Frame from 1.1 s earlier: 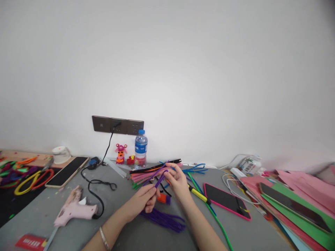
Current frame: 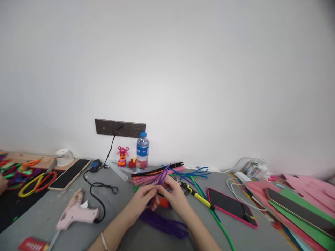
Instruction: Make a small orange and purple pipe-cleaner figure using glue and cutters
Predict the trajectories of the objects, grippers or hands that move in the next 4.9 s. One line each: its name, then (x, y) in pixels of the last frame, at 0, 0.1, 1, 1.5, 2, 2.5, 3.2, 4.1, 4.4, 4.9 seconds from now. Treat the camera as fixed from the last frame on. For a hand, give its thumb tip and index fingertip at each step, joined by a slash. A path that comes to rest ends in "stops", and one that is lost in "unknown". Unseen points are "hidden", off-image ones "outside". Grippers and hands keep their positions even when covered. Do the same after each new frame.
folded purple pipe cleaner: (161, 180) (162, 179) (163, 183) (162, 184) (167, 193) (158, 179) (149, 169) (156, 175) stops
yellow and black cutting pliers: (197, 196) (197, 196) (197, 196) (197, 196) (197, 196) (185, 201) hidden (183, 192) (180, 191) (179, 192)
left hand: (160, 189)/(160, 197) (160, 188)/(161, 196) (160, 193)/(155, 197) (164, 204)/(157, 202) (163, 216)/(161, 220) (155, 193)/(149, 193) (149, 183)/(146, 185) (150, 186)/(151, 187) (149, 187)/(151, 189) (145, 183)/(147, 188)
right hand: (155, 185)/(157, 188) (158, 183)/(159, 187) (162, 180)/(164, 181) (159, 185)/(163, 185) (166, 182)/(166, 196) (182, 167)/(179, 173) unknown

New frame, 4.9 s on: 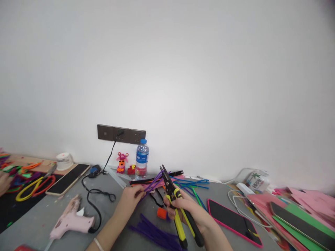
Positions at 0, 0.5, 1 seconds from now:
folded purple pipe cleaner: (153, 184) (156, 183) (167, 228)
yellow and black cutting pliers: (177, 203) (182, 199) (188, 202)
left hand: (144, 192)/(145, 197) (144, 193)/(145, 199) (155, 223)/(157, 223)
right hand: (172, 205)/(163, 182) (174, 195)/(172, 188) (183, 195)/(189, 178)

